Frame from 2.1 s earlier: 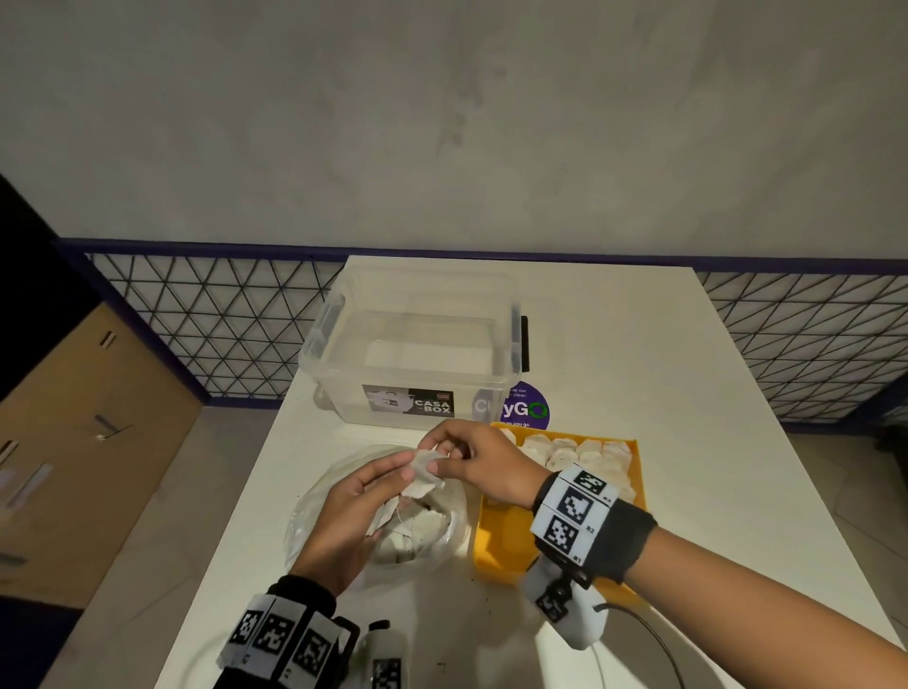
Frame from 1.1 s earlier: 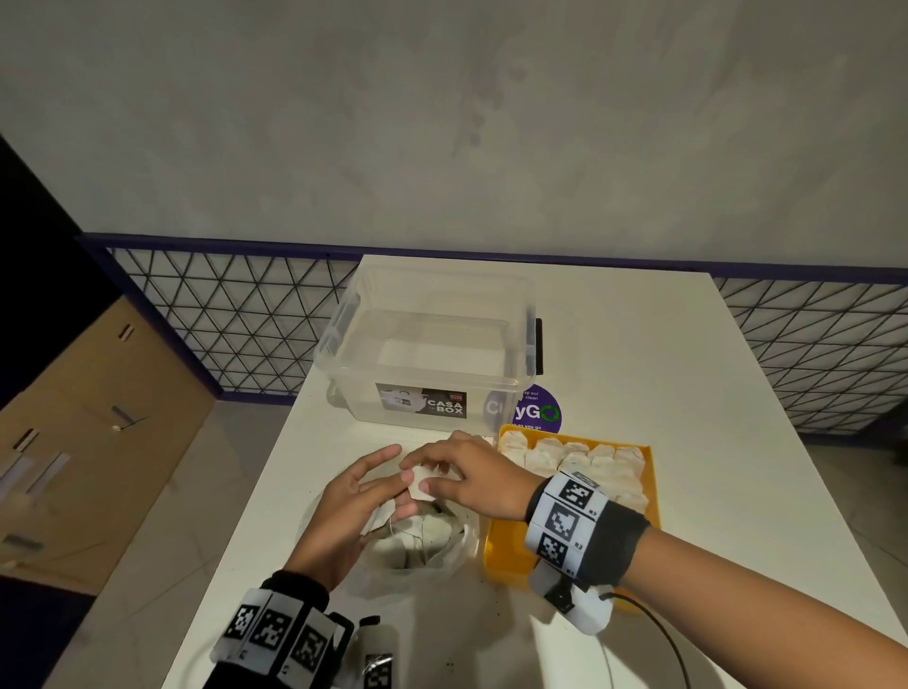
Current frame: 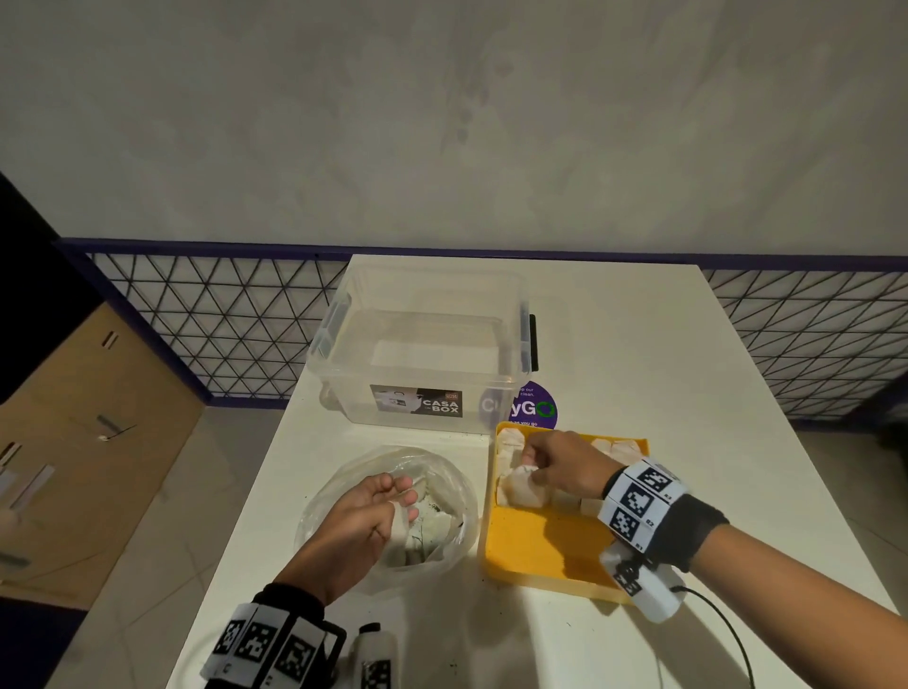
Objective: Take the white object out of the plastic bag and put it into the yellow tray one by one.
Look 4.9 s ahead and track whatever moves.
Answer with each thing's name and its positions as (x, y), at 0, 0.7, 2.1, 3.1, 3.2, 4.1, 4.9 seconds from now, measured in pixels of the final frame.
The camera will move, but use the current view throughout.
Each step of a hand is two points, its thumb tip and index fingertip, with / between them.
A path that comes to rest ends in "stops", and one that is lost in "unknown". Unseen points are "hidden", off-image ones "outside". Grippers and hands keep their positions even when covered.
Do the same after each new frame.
clear plastic bag: (390, 516) (390, 516) (390, 516) (390, 516) (390, 516) (374, 500) (377, 499)
white sachet: (399, 526) (421, 486) (541, 468) (533, 483) (534, 483) (541, 481) (541, 481)
bunch of white sachets: (427, 528) (427, 528) (427, 528) (427, 528) (427, 528) (412, 510) (413, 512)
left hand: (395, 520)/(399, 484) (423, 486)/(411, 447) (500, 490)/(503, 468) (479, 492)/(492, 470) (435, 481)/(450, 477) (408, 523)/(403, 498) (448, 538)/(421, 517)
right hand: (532, 476)/(526, 468) (465, 447)/(454, 424) (536, 432)/(526, 426) (513, 447)/(508, 442) (470, 466)/(463, 459) (426, 541)/(418, 449) (431, 530)/(420, 445)

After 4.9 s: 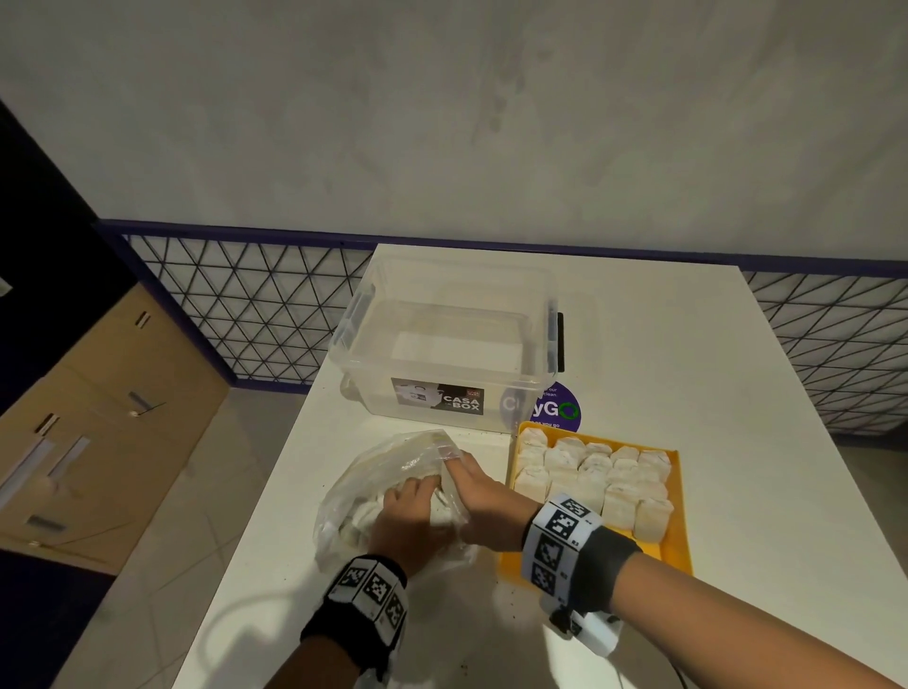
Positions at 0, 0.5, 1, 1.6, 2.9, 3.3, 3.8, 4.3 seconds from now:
clear plastic bag: (394, 497) (397, 502) (405, 498) (406, 510) (436, 532) stops
bunch of white sachets: (430, 509) (434, 507) (436, 514) (427, 516) (409, 489) (407, 491) (399, 493) (404, 500)
white sachet: hidden hidden hidden hidden (451, 462) (453, 466) (436, 475) (448, 478)
left hand: (464, 538)/(436, 513) (462, 534)/(436, 482) (425, 521)/(418, 505) (423, 504)/(436, 486) (428, 469)/(442, 453) (423, 474)/(431, 458) (410, 479)/(419, 461) (418, 481)/(428, 466)
right hand: (447, 529)/(440, 442) (448, 532)/(435, 439) (471, 527)/(444, 435) (467, 532)/(439, 456) (433, 480)/(436, 448) (451, 467)/(443, 447) (445, 450)/(421, 440) (451, 468)/(445, 456)

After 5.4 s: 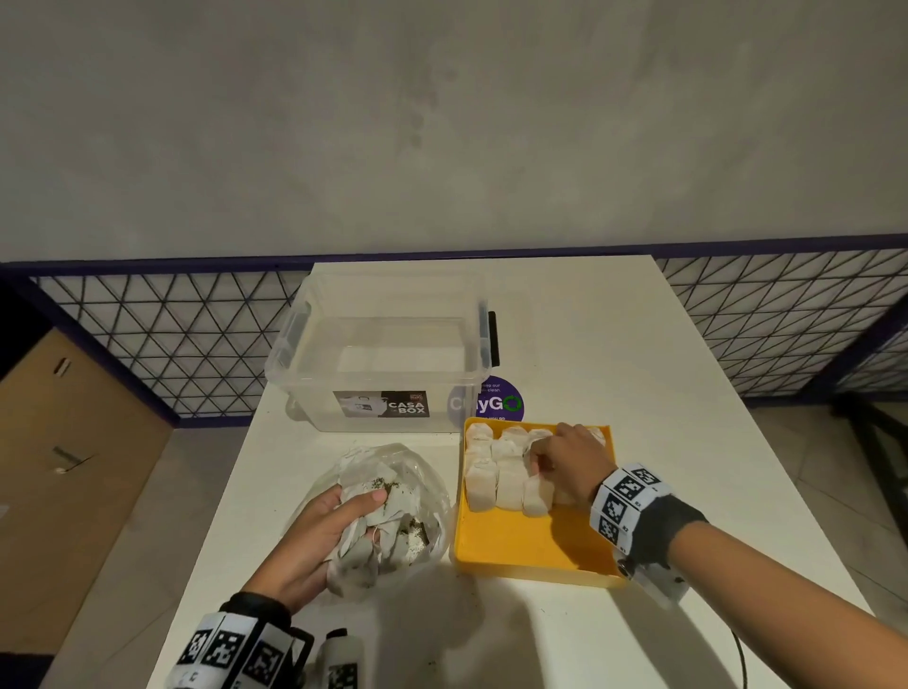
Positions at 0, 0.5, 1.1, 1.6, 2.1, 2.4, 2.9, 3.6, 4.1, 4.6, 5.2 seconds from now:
white sachet: hidden hidden (369, 466) (361, 476) (534, 440) (576, 497) (566, 495) hidden hidden (565, 496) (565, 496)
white sachet: hidden hidden hidden hidden (367, 472) (377, 465) (369, 463) (373, 467) (397, 450) (546, 452) (595, 499)
left hand: (386, 495)/(398, 480) (390, 491)/(400, 476) (380, 505)/(389, 487) (370, 505)/(380, 487) (382, 506)/(386, 490) (387, 502)/(396, 487) (379, 504)/(391, 489) (383, 502)/(394, 484) (373, 503)/(388, 479) (381, 501)/(394, 477) (383, 496)/(397, 476)
right hand: (537, 461)/(529, 463) (396, 449)/(372, 420) (382, 439)/(374, 430) (362, 458)/(355, 445) (537, 420)/(532, 411) (585, 478)/(575, 472) (561, 470)/(550, 457) (370, 445)/(366, 438) (407, 430)/(400, 419) (557, 437)/(551, 430) (596, 471)/(589, 473)

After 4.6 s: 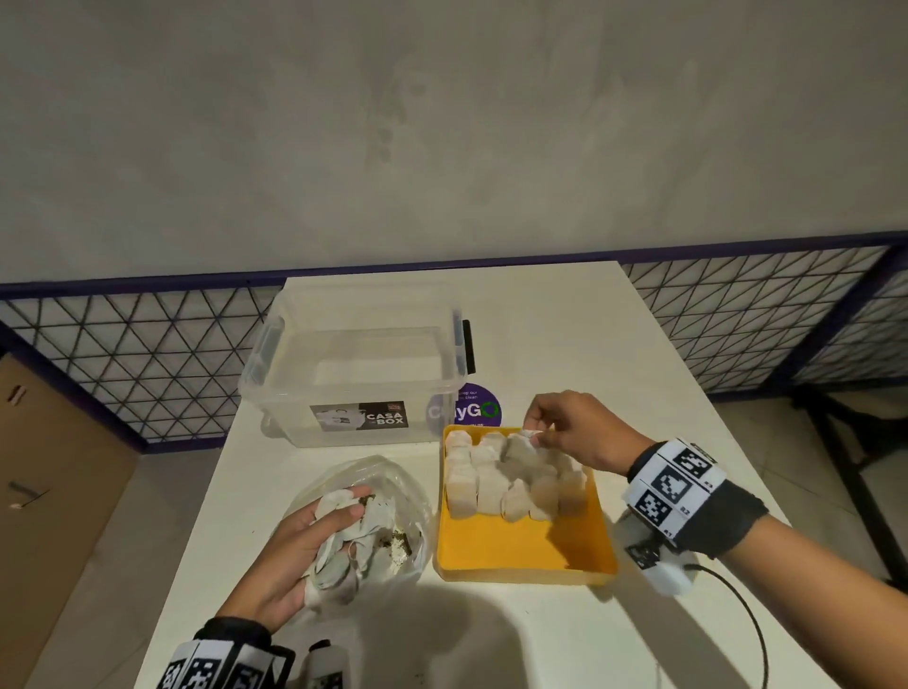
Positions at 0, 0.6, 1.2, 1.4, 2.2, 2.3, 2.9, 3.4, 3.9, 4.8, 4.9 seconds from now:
bunch of white sachets: (349, 534) (349, 531) (356, 528) (354, 524) (332, 517) (333, 516) (328, 515) (336, 510) (320, 516) (307, 525) (306, 526)
white sachet: (522, 455) (572, 498) (568, 500) (568, 501) hidden hidden hidden hidden hidden hidden hidden
left hand: (362, 513)/(374, 489) (363, 508)/(377, 487) (368, 500)/(381, 481) (366, 496)/(378, 474) (339, 474)/(350, 442) (345, 468)/(352, 445) (333, 472)/(344, 446) (335, 465)/(351, 447) (337, 489)/(335, 469) (323, 497)/(326, 468) (324, 501)/(331, 470)
right hand: (532, 439)/(526, 433) (572, 470)/(566, 473) (574, 472)/(558, 447) (548, 479)/(527, 446) (349, 531)/(343, 472) (357, 528)/(347, 469) (369, 498)/(365, 479) (350, 494)/(353, 461) (361, 479)/(361, 455) (356, 489)/(342, 452) (364, 487)/(340, 452)

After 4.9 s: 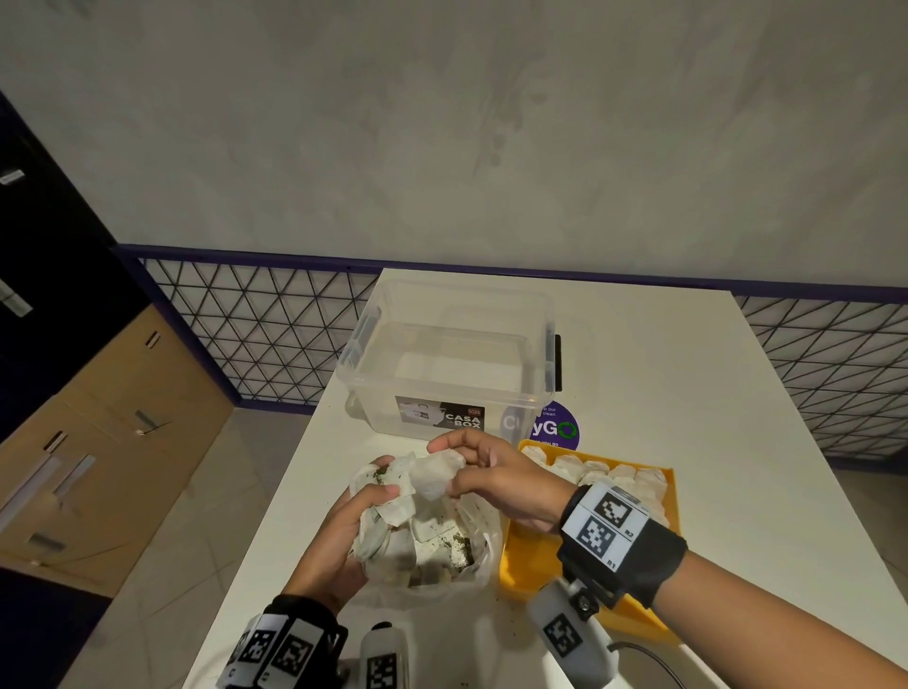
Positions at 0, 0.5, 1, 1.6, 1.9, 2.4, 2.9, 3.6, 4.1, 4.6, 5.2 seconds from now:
bunch of white sachets: (384, 513) (378, 520) (381, 521) (388, 518) (387, 518) (396, 517) (392, 524) (366, 526) (369, 524) (391, 517) (390, 520)
white sachet: (436, 473) (442, 499) (456, 504) (534, 529) stops
white sachet: hidden hidden hidden hidden hidden hidden (428, 479) (442, 494) (452, 502) (554, 493) (563, 525)
left hand: (405, 494)/(412, 464) (384, 496)/(391, 454) (391, 500)/(399, 457) (403, 504)/(416, 467) (405, 497)/(411, 458) (415, 502)/(425, 460) (420, 508)/(426, 473) (392, 505)/(392, 466) (394, 498)/(399, 467) (415, 498)/(424, 467) (412, 499)/(421, 468)
right hand: (443, 488)/(426, 449) (446, 486)/(429, 471) (458, 484)/(445, 467) (547, 519)/(531, 512) (531, 503)/(519, 508) (500, 441)/(493, 437) (430, 474)/(435, 465) (450, 480)/(442, 462) (457, 484)/(453, 471) (559, 476)/(558, 468) (567, 497)/(562, 490)

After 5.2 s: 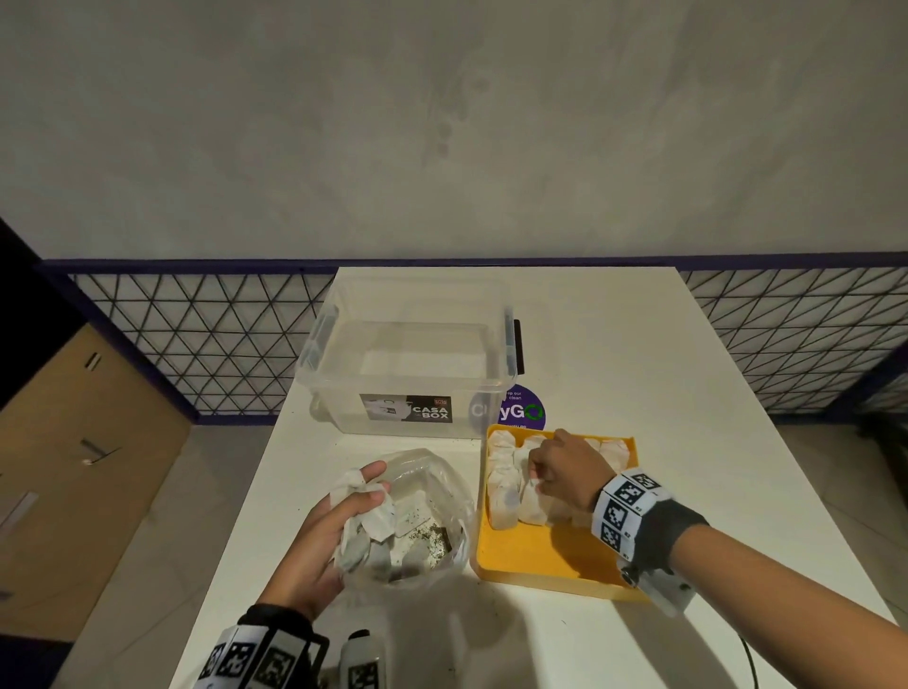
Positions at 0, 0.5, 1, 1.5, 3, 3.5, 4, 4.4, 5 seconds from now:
bunch of white sachets: (362, 517) (370, 515) (359, 519) (359, 519) (369, 517) (366, 515) (366, 511) (357, 493) (349, 518)
white sachet: hidden hidden (395, 491) (401, 478) (565, 460) (564, 513) (561, 524) hidden hidden
white sachet: hidden hidden hidden hidden hidden hidden (382, 528) (379, 510) (399, 448)
left hand: (383, 493)/(390, 462) (396, 490)/(402, 457) (387, 483)/(394, 453) (384, 483)/(385, 456) (388, 465)/(392, 444) (382, 465)/(387, 441) (370, 451)/(373, 431) (357, 433)/(361, 417) (358, 441)/(380, 443)
right hand: (537, 475)/(532, 469) (470, 448)/(460, 428) (406, 492)/(407, 467) (417, 469)/(411, 442) (567, 451)/(556, 441) (572, 489)/(555, 490) (479, 460)/(471, 453) (382, 512)/(378, 489) (402, 453)/(407, 445)

